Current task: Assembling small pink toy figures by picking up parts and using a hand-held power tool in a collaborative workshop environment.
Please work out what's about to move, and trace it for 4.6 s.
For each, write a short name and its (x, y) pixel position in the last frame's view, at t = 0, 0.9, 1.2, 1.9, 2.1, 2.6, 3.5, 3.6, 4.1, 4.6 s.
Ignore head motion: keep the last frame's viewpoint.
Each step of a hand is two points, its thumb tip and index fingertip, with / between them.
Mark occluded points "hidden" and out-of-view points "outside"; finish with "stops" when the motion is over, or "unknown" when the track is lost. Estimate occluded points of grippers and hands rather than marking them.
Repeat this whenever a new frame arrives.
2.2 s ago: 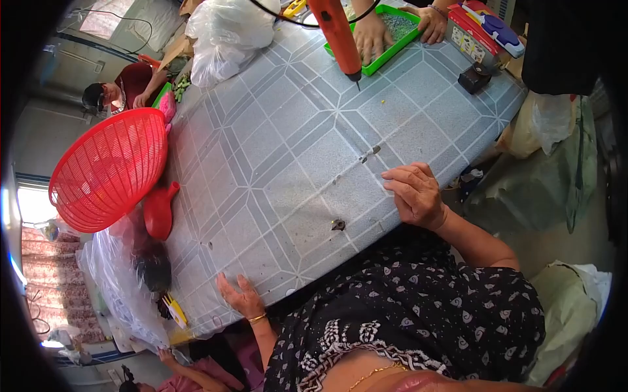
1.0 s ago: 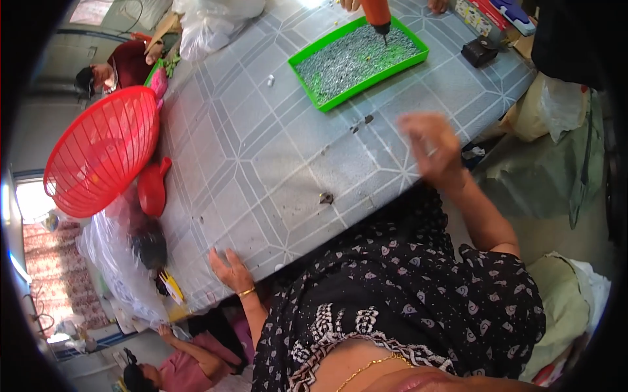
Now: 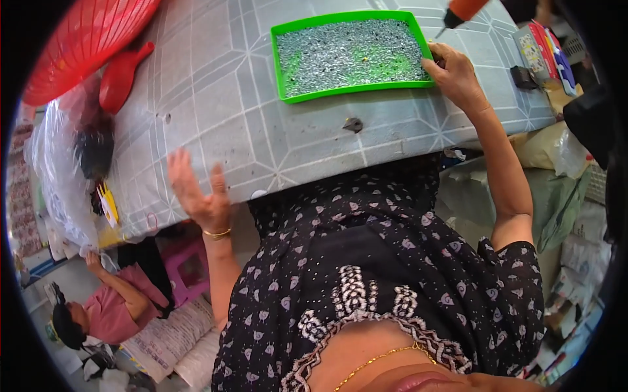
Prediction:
green tray of screws: (351, 56) (278, 79) stops
left hand: (218, 164)/(188, 152) (408, 190)/(410, 181) (411, 190)/(411, 182) (410, 193)/(419, 183) (412, 179)/(423, 165) (409, 191)/(419, 182) (414, 186)/(424, 178) (413, 186)/(428, 177) (413, 186)/(430, 175) (414, 191)/(422, 179)
right hand: (426, 59)/(426, 47) (293, 68)/(288, 61) (299, 73)/(294, 66) (313, 33)/(303, 39) (317, 32)/(302, 35) (310, 26)/(304, 31) (300, 33)/(306, 31) (302, 25)/(303, 32) (310, 20)/(298, 27) (310, 49)/(309, 47)

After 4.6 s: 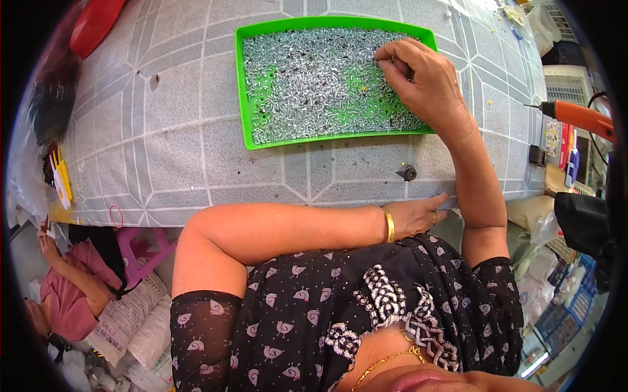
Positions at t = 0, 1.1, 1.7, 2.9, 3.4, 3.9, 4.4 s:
right hand: (390, 63)/(389, 58) (399, 62)/(398, 60) (388, 60)/(390, 59) (420, 51)/(402, 45) (377, 50)/(366, 48) (361, 62)/(361, 55) (363, 64)/(364, 56)

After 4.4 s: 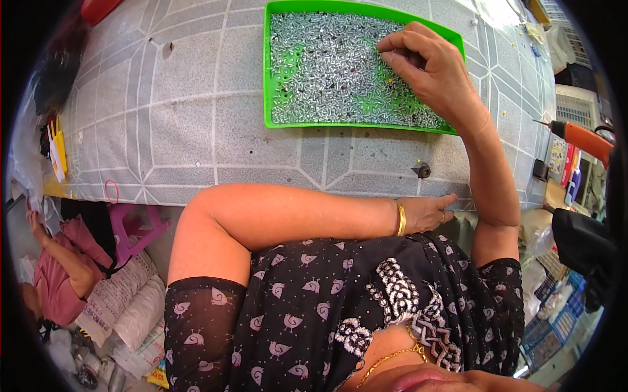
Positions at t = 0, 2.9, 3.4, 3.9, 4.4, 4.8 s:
green tray of screws: (362, 68) (395, 84) (440, 104) (464, 120) (455, 117) (455, 117)
left hand: (424, 229)/(430, 219) (309, 101)/(292, 66) (387, 150)/(369, 85) (402, 145)/(387, 86) (439, 128)/(452, 53) (399, 59)/outside
right hand: (390, 55)/(390, 48) (438, 41)/(434, 42) (492, 88)/(489, 91) (535, 111)/(529, 111) (528, 103)/(526, 100) (497, 12)/(536, 1)

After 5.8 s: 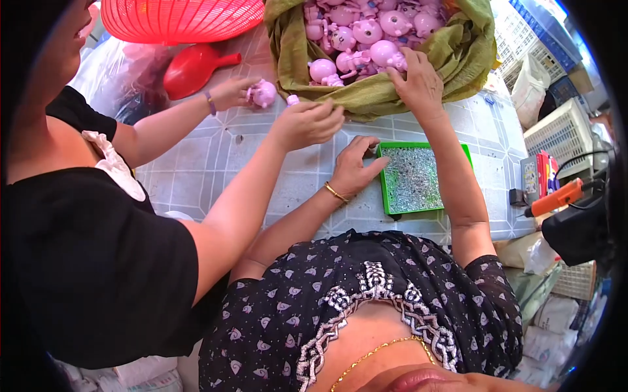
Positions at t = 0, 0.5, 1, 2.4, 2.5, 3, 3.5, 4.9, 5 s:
pink toy figure: (388, 56) (371, 70) (334, 104) (329, 111) (329, 110) (331, 112) stops
left hand: (386, 161)/(378, 143) (370, 140)/(367, 124) (338, 111)/(339, 104) (351, 118)/(327, 102) (352, 119)/(327, 102) (356, 122)/(328, 102) stops
right hand: (393, 67)/(403, 49) (382, 84)/(388, 63) (356, 125)/(359, 101) (355, 133)/(353, 121) stops

